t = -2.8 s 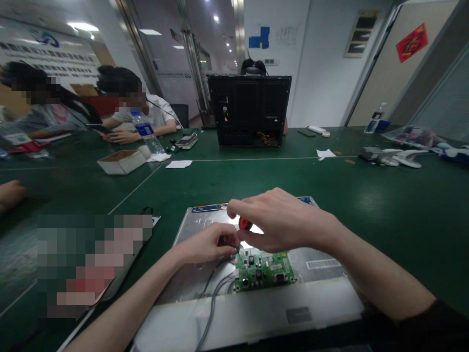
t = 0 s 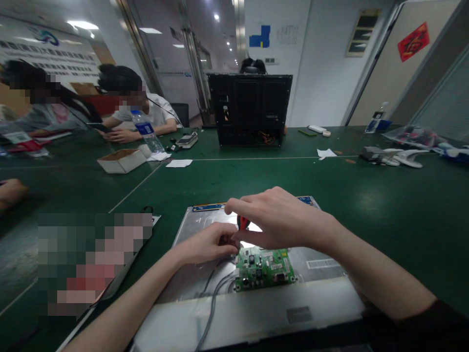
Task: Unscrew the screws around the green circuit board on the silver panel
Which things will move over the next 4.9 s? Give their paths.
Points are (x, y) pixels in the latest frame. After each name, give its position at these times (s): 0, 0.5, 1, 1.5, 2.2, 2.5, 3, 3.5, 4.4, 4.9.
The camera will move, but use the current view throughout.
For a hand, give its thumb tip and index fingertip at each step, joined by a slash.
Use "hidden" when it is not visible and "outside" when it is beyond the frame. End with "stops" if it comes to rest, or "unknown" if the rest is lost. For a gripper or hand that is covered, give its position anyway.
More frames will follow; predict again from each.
orange and black screwdriver: (242, 226) (242, 224) (242, 225) (241, 224) (244, 221) (248, 216) (252, 211) (254, 212) (262, 224) (257, 223)
left hand: (238, 253)/(234, 252) (238, 251)/(238, 251) (238, 251)/(235, 252) (236, 252)/(237, 251) (238, 252)/(238, 250) (236, 242)/(236, 242) (232, 233)/(234, 231) (224, 233)/(226, 239) (232, 286)/(239, 292) (232, 285)/(239, 292)
right hand: (236, 234)/(230, 220) (236, 231)/(230, 218) (239, 231)/(233, 221) (236, 231)/(231, 219) (238, 229)/(233, 216) (244, 219)/(241, 210) (248, 215)/(244, 206) (250, 219)/(247, 209) (260, 221)/(264, 209) (261, 216)/(266, 210)

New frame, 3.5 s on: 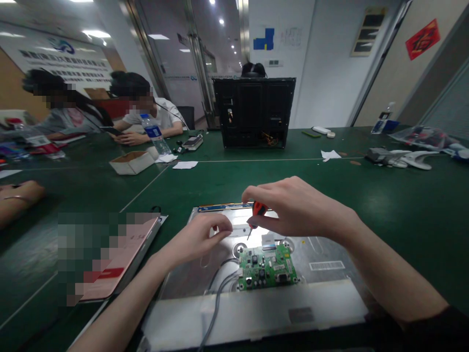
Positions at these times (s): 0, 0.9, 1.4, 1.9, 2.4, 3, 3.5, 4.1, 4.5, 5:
orange and black screwdriver: (257, 213) (265, 224) (260, 223) (259, 228) (259, 228) (262, 229) (263, 242) (257, 249) (255, 252) (256, 255)
left hand: (229, 233)/(231, 238) (236, 284)/(243, 290) (236, 283)/(243, 290) (237, 285)/(242, 291) (239, 286)/(243, 292) stops
right hand: (254, 219)/(251, 210) (263, 221)/(267, 210) (264, 217)/(270, 211) (259, 223)/(265, 215) (260, 221)/(267, 214) (264, 224)/(271, 217) (262, 238)/(265, 224) (255, 250)/(257, 235) (251, 258)/(255, 238) (249, 266)/(255, 239)

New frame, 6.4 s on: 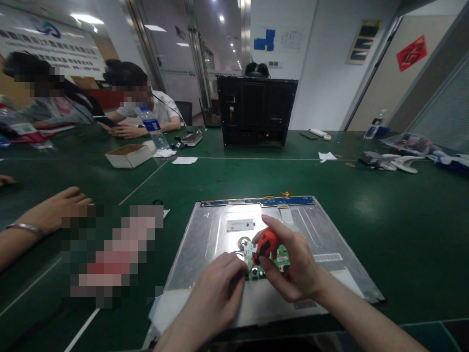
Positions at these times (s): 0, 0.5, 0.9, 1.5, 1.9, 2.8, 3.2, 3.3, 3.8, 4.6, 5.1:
right hand: (264, 262)/(264, 219) (260, 261)/(265, 223) (264, 261)/(264, 219) (262, 259)/(262, 223) (263, 255)/(263, 222) (262, 258)/(263, 222) (260, 260)/(262, 224) (262, 259)/(262, 222) (260, 256)/(264, 218) (255, 257)/(259, 221) (256, 254)/(260, 217)

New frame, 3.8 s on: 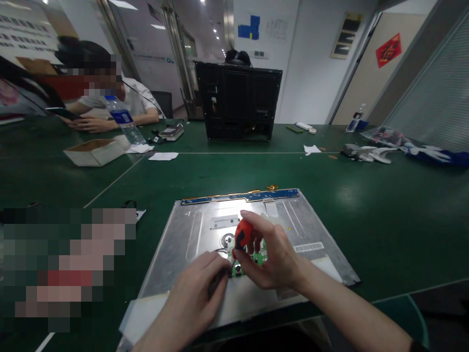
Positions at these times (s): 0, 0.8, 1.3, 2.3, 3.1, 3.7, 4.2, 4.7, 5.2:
orange and black screwdriver: (241, 240) (242, 243) (242, 241) (240, 249) stops
right hand: (240, 255)/(241, 215) (234, 257)/(235, 219) (235, 254)/(237, 215) (240, 259)/(236, 222) (229, 272)/(235, 230) (240, 262)/(236, 222) (234, 261)/(236, 226) (239, 259)/(236, 222) (235, 263)/(237, 224)

